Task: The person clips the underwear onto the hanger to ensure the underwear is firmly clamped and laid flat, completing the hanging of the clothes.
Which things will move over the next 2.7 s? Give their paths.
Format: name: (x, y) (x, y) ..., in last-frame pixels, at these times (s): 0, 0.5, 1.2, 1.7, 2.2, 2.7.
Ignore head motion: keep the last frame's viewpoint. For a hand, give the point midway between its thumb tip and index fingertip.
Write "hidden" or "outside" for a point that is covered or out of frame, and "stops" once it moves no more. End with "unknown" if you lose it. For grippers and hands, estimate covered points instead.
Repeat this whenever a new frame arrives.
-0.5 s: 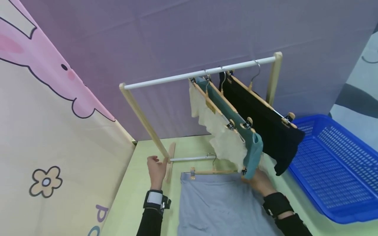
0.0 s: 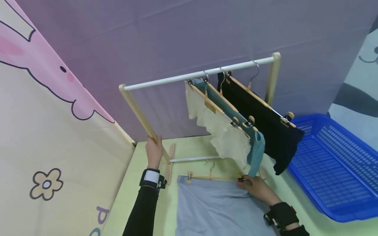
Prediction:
light blue underwear on wooden clip hanger: (216, 203) (211, 202) (205, 160) (204, 134) (201, 130) (199, 134)
right hand: (239, 183) (232, 185) (227, 157) (226, 128) (215, 124) (223, 132)

